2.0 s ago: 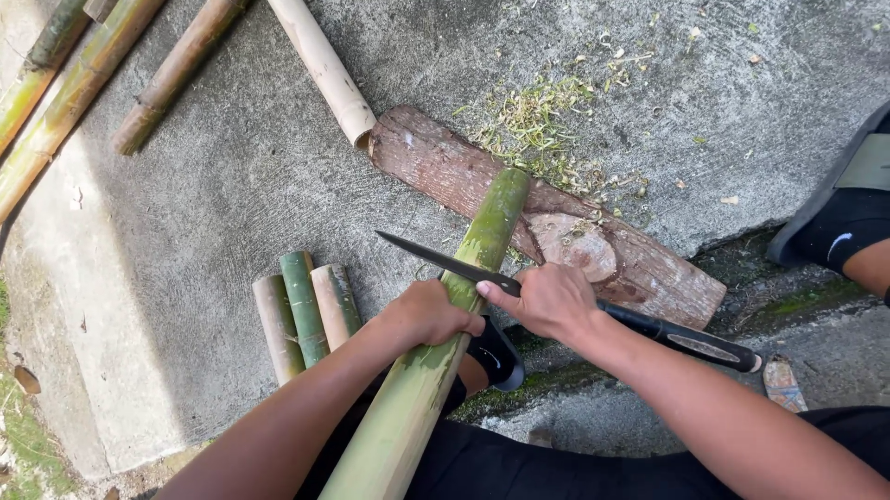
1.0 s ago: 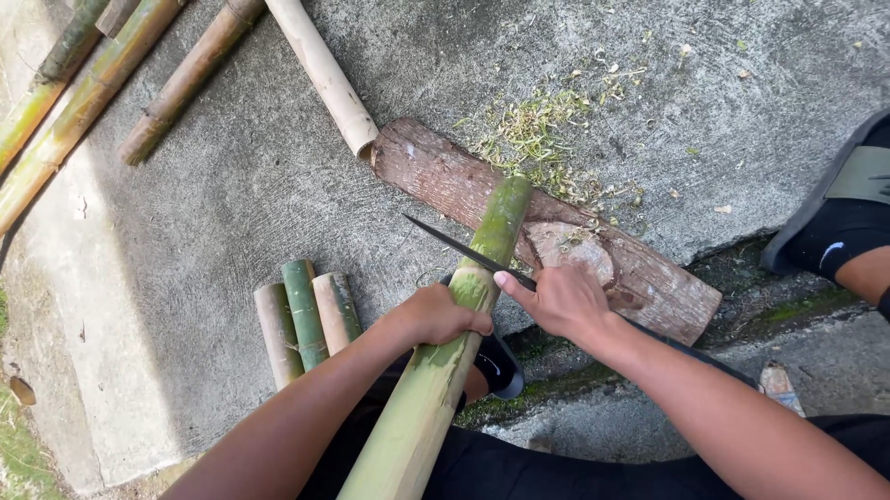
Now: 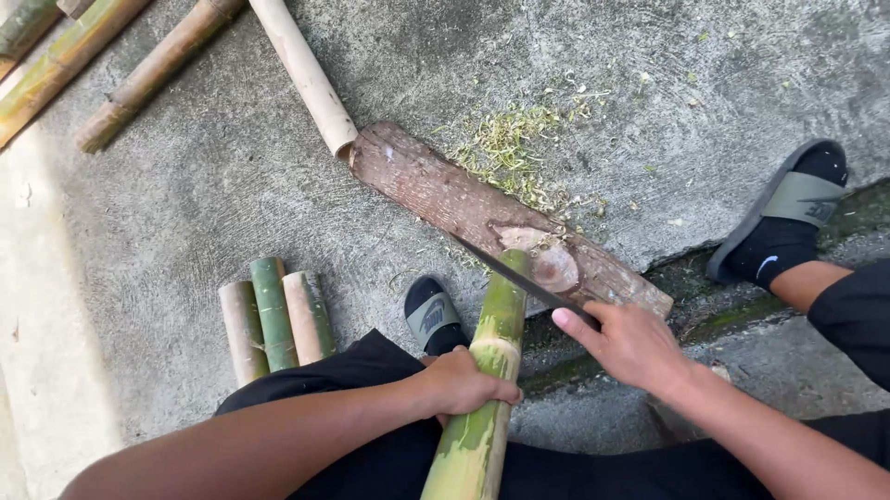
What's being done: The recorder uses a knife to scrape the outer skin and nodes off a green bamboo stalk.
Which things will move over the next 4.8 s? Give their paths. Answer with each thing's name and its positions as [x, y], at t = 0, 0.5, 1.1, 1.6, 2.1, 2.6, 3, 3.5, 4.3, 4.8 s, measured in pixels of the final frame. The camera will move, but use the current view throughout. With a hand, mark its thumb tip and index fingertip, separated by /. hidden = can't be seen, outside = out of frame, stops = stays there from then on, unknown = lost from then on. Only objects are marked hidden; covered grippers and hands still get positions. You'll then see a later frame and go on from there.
green bamboo stalk: [488, 379] [489, 360] [491, 348] stops
long knife with black handle: [612, 337] [574, 344] [575, 346] [576, 349] [578, 346] [575, 345] [576, 345] [580, 340] [571, 346] [574, 350]
left hand: [519, 398]/[477, 396] [520, 377]/[465, 350] [520, 386]/[503, 357] [521, 384]/[491, 341] [519, 389]/[476, 351] [518, 381]/[488, 340] [517, 385]/[479, 353] [519, 384]/[479, 351] [515, 378]/[507, 361] [520, 378]/[508, 349]
right hand: [557, 318]/[591, 331] [521, 340]/[560, 353] [516, 348]/[565, 364] [511, 350]/[564, 362] [520, 341]/[569, 363] [516, 345]/[570, 362] [517, 346]/[570, 365] [516, 342]/[568, 362] [518, 353]/[567, 369] [517, 352]/[569, 371]

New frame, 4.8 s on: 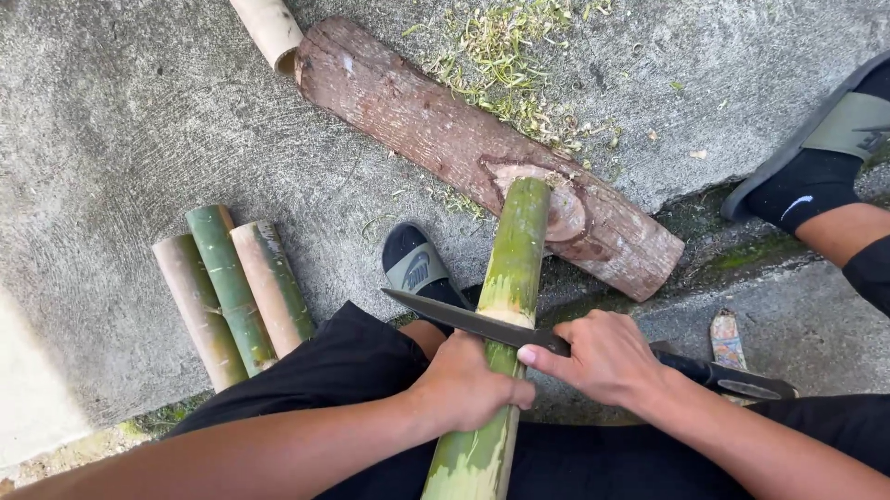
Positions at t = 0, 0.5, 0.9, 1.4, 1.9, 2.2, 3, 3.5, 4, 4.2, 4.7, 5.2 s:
left hand: [531, 397]/[510, 345] [528, 399]/[475, 337] [528, 396]/[482, 341] [528, 395]/[480, 335] [529, 400]/[477, 343] [527, 400]/[476, 350] [525, 394]/[473, 336] [530, 396]/[475, 337] [530, 398]/[504, 352] [526, 398]/[475, 345] [522, 394]/[482, 342] [521, 392]/[490, 341]

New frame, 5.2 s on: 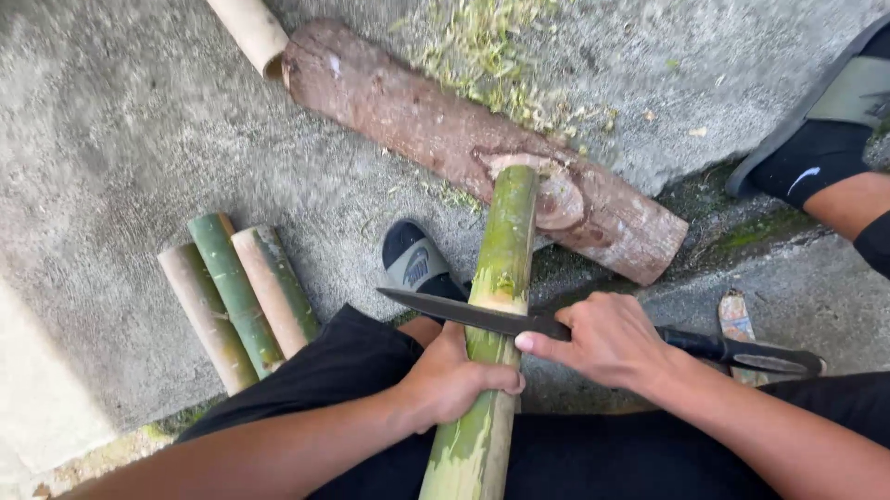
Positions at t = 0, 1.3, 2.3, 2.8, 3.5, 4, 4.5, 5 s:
left hand: [517, 384]/[486, 333] [515, 382]/[483, 341] [512, 380]/[488, 338] [512, 383]/[509, 352] [512, 382]/[502, 342] [514, 371]/[507, 359] [513, 371]/[505, 347] [516, 361]/[515, 345]
right hand: [523, 337]/[580, 347] [522, 337]/[586, 349] [521, 338]/[586, 349] [520, 345]/[582, 353] [527, 341]/[589, 352] [526, 345]/[591, 362] [521, 348]/[588, 360] [518, 341]/[577, 356]

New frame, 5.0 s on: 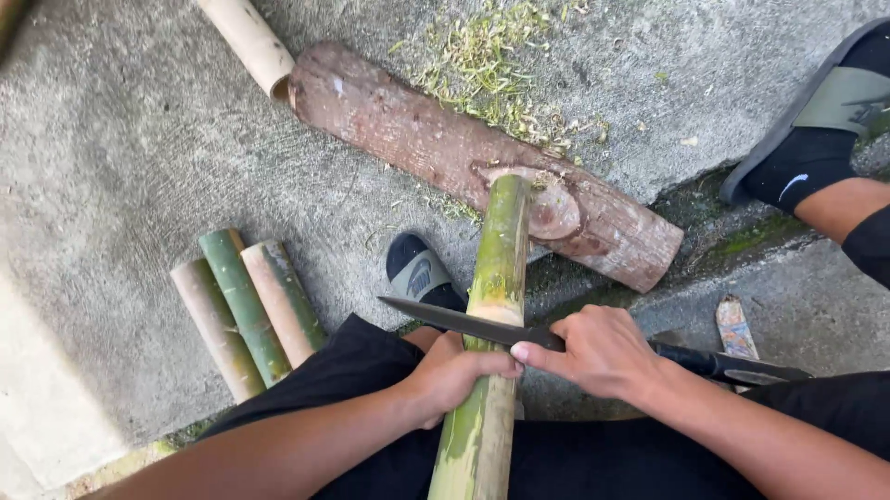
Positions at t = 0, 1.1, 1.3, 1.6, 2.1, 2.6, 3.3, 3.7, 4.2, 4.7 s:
green bamboo stalk: [491, 344] [491, 347] [490, 351] [490, 347] [491, 344] [489, 342] [489, 346] [484, 345] [473, 349] [480, 344]
long knife with black handle: [595, 346] [607, 342] [611, 342] [613, 348] [606, 343] [607, 340] [611, 334] [610, 306] [616, 316] [600, 341]
left hand: [516, 372]/[516, 357] [507, 371]/[509, 357] [506, 368]/[506, 357] [508, 374]/[507, 359] [509, 368]/[510, 354] [504, 368]/[509, 355] [504, 370]/[504, 357] [505, 371]/[503, 359] [496, 375]/[476, 337] [499, 364]/[489, 331]
right hand: [518, 352]/[579, 366] [527, 357]/[594, 365] [523, 352]/[580, 362] [519, 350]/[588, 360] [512, 355]/[580, 363] [515, 350]/[581, 358] [521, 341]/[585, 354] [529, 305]/[595, 329] [541, 307]/[595, 334] [520, 347]/[585, 363]

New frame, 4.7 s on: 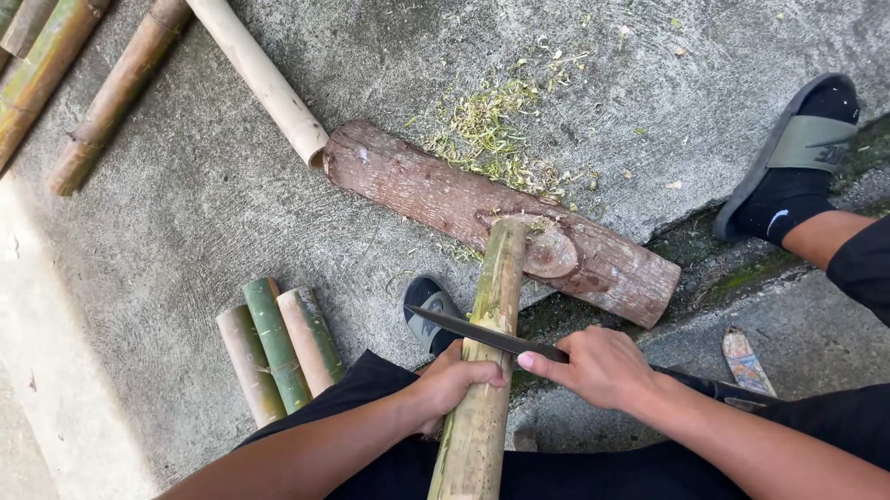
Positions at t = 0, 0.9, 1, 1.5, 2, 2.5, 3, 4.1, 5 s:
green bamboo stalk: [485, 364] [492, 364] [490, 366] [502, 368] [503, 368] [474, 362] [478, 365] [512, 344] [520, 374]
long knife with black handle: [598, 362] [609, 333] [605, 313] [613, 336] [628, 284] [853, 110] outside [888, 131] [770, 185]
left hand: [501, 379]/[495, 355] [503, 381]/[491, 354] [507, 382]/[488, 355] [522, 398]/[473, 345] [526, 394]/[471, 335] [482, 351]/[491, 329] [528, 307]/[478, 249] [532, 418]/[472, 351] [529, 373]/[488, 329]
right hand: [522, 367]/[587, 385] [533, 327]/[587, 346] [538, 303]/[589, 332] [517, 348]/[583, 359] [558, 265]/[608, 300] outside/[846, 171] outside outside/[831, 229] outside/[769, 222]

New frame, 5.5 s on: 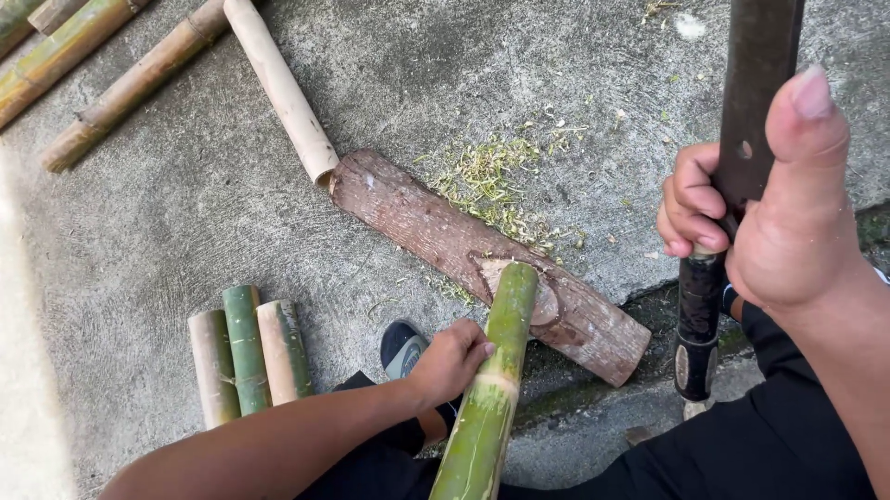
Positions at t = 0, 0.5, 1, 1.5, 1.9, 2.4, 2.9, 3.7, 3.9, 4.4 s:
green bamboo stalk: [494, 389] [493, 388] [498, 387] [500, 385] [507, 383] [507, 383] [501, 390] [524, 395] [571, 399] [475, 428]
long knife with black handle: [737, 187] [729, 194] [725, 196] [733, 194] [731, 192] [735, 190] [734, 188] [755, 181] [766, 183] [758, 211]
left hand: [490, 346]/[479, 349] [509, 341]/[493, 338] [460, 285]/[469, 282] [541, 405]/[493, 316] [512, 296]/[486, 311] [460, 248]/[454, 239] [521, 355]/[476, 295] [495, 288]/[474, 294] [481, 248]/[469, 245] outside/[484, 422]
right hand: [831, 112]/[738, 227] [819, 121]/[725, 226] [797, 126]/[718, 230] [815, 119]/[720, 228] [809, 121]/[718, 228] [815, 111]/[719, 223] [812, 105]/[713, 219] [844, 105]/[729, 218] [861, 112]/[740, 221] [819, 154]/[744, 250]

